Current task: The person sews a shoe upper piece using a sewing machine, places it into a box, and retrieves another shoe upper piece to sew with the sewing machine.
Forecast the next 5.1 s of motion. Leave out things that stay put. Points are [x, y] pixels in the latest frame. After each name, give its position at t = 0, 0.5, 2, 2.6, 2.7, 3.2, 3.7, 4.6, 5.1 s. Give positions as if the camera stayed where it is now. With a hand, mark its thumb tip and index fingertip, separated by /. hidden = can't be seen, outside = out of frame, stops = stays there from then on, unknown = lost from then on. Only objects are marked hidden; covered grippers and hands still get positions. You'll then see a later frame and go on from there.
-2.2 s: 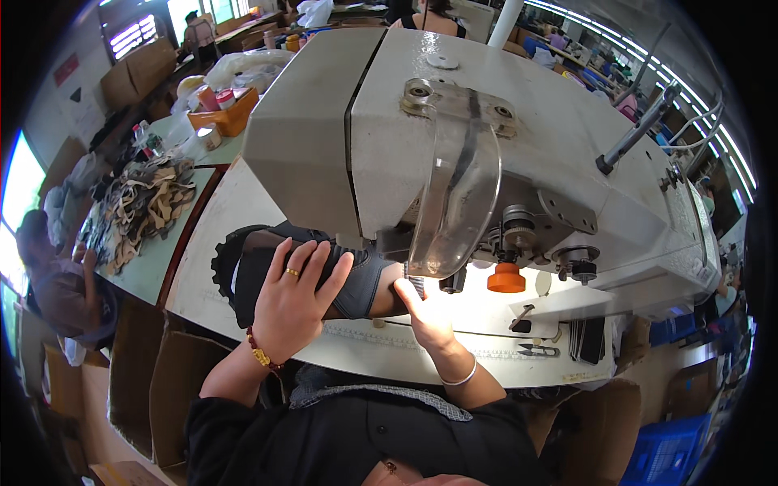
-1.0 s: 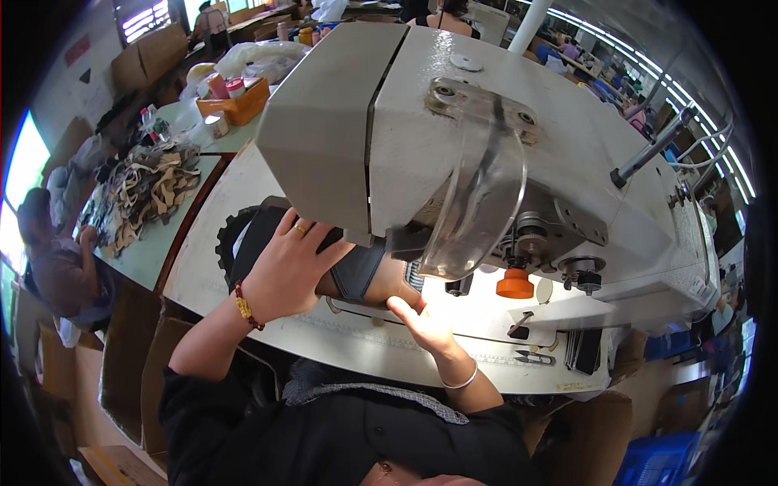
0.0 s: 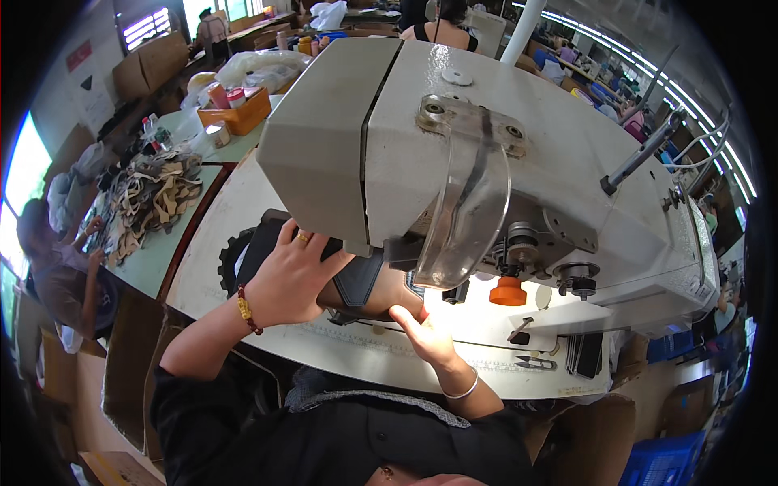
brown and black boot upper: [323, 267] [327, 273] [345, 263] [364, 270] [368, 270] [376, 269] [369, 269] [373, 262] [375, 262]
left hand: [317, 294]/[353, 251] [320, 292]/[351, 248] [321, 261]/[357, 235] [344, 228]/[377, 203] [351, 221]/[383, 196] [348, 254]/[370, 227] [369, 282]/[384, 258] [370, 269]/[382, 252] [373, 265]/[384, 249]
right hand: [390, 306]/[401, 327] [392, 313]/[390, 306] [388, 311]/[385, 302] [392, 314]/[392, 302] [411, 307]/[408, 297] [421, 280]/[423, 276] [422, 279]/[422, 274] [427, 275]/[424, 266] [425, 274]/[430, 276]

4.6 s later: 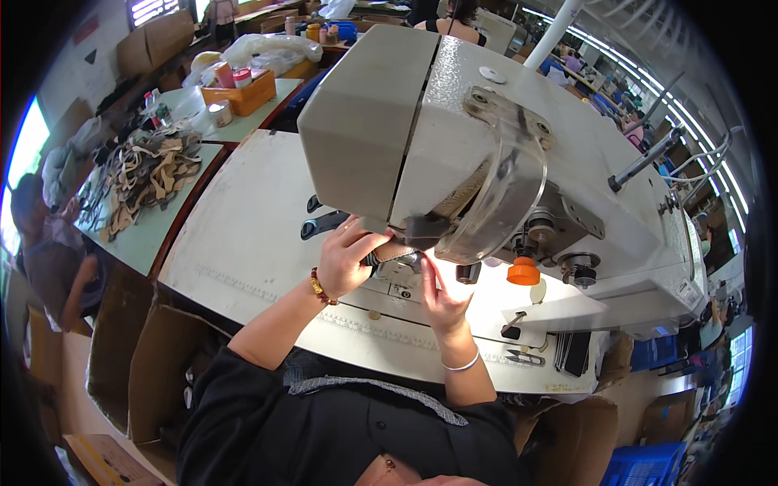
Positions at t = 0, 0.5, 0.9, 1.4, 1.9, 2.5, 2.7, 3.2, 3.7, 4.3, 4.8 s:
brown and black boot upper: [374, 245] [376, 246] [333, 220] [323, 227] [317, 247] [321, 248] [322, 246] [322, 241] [318, 240] [346, 292] [344, 290]
left hand: [371, 253]/[384, 236] [374, 249]/[387, 234] [372, 261]/[390, 235] [376, 273]/[384, 241] [384, 266]/[390, 245] [390, 264]/[392, 247] [389, 260]/[389, 246] [393, 247]/[392, 232] [394, 245]/[392, 230] [379, 252]/[384, 226] [380, 248]/[391, 213]
right hand: [427, 262]/[426, 253] [425, 261]/[430, 263] [423, 260]/[423, 263] [408, 287]/[406, 276] [358, 297]/[357, 298] [365, 296]/[360, 299] [366, 293]/[361, 295] [369, 282]/[369, 289] [374, 279]/[373, 285] [407, 280]/[403, 279] [403, 284]/[412, 271]

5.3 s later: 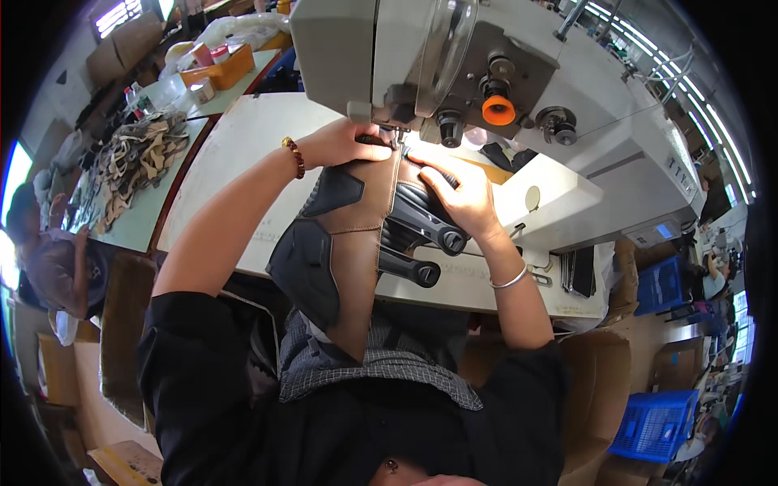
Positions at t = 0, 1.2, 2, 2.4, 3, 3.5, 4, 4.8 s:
brown and black boot upper: [359, 231] [362, 225] [357, 224] [347, 210] [318, 181] stops
left hand: [385, 158]/[381, 147] [383, 155]/[389, 140] [381, 153]/[386, 140] [355, 184]/[368, 146] [385, 178]/[387, 168] [386, 174]/[386, 167] [385, 184]/[384, 170] [387, 181]/[382, 170]
right hand: [424, 175]/[418, 157] [433, 168]/[439, 173] [431, 178]/[430, 173] [413, 196]/[423, 184] [376, 238]/[372, 230] [374, 235]/[371, 223] [375, 246]/[373, 235] [375, 240]/[372, 221]

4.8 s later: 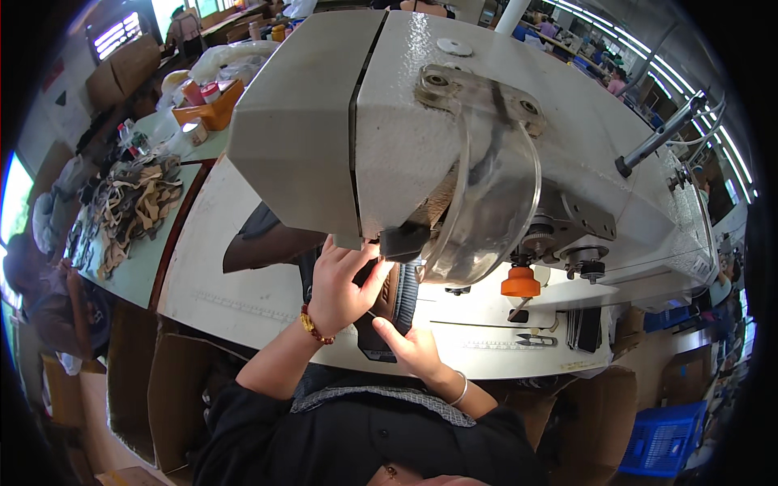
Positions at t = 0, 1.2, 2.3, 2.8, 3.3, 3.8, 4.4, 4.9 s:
brown and black boot upper: [316, 261] [315, 258] [313, 252] [314, 249] [313, 250] [331, 252] [331, 248] [322, 247]
left hand: [386, 263]/[380, 253] [394, 275]/[383, 240] [382, 279]/[383, 235] [387, 280]/[385, 220] [383, 268]/[383, 224] [361, 298]/[366, 302] [373, 253]/[378, 247] [373, 245]/[379, 237]
right hand: [374, 323]/[371, 302] [379, 314]/[373, 299] [386, 305]/[372, 295] [384, 305]/[385, 278] [390, 287]/[385, 266] [396, 274]/[390, 262] [433, 288]/[434, 284] [411, 287]/[405, 282]

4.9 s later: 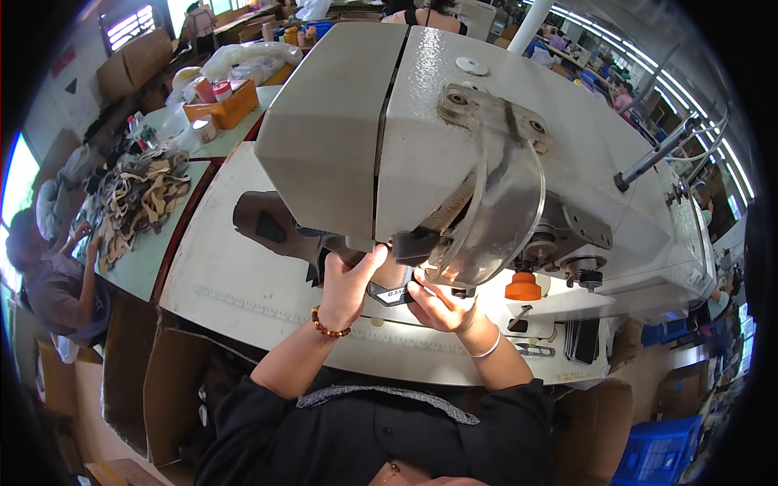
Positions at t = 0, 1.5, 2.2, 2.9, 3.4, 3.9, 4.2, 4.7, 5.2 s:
brown and black boot upper: [328, 249] [318, 247] [313, 247] [310, 242] [296, 275] [295, 284] [299, 284] [316, 289] [335, 306]
left hand: [379, 249]/[385, 242] [380, 238]/[384, 241] [379, 229]/[383, 226] [381, 222]/[383, 226] [375, 250]/[377, 252] [372, 255]/[379, 255] [375, 262]/[377, 263] [335, 442]/[342, 428] [325, 286]/[300, 240]
right hand: [414, 292]/[408, 287] [420, 281]/[413, 269] [420, 274]/[413, 255] [415, 272]/[411, 262] [419, 274]/[413, 264] [424, 271]/[418, 265] [421, 270]/[421, 263] [428, 272]/[420, 260] [436, 258]/[420, 246]

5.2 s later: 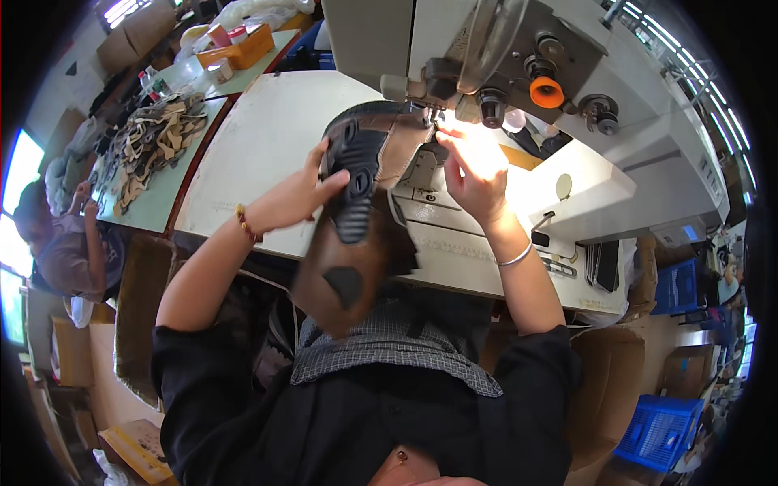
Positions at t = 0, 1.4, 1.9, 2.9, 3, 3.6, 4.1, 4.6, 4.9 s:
brown and black boot upper: [357, 200] [375, 214] [379, 208] [417, 221] [421, 222] [424, 220] [410, 217] [391, 208] [385, 203]
left hand: [348, 178]/[323, 144] [412, 134]/[421, 124] [407, 125]/[422, 113] [412, 128]/[413, 121] [411, 130]/[411, 123] [405, 132]/[401, 119] [401, 126]/[405, 112] [419, 218]/[368, 138] [389, 213]/[358, 147]
right hand: [459, 154]/[443, 138] [448, 159]/[440, 143] [448, 156]/[441, 138] [438, 191]/[433, 198] [437, 190]/[433, 197] [438, 191]/[444, 200] [432, 198]/[426, 199] [413, 193]/[418, 209] [412, 187]/[415, 203]

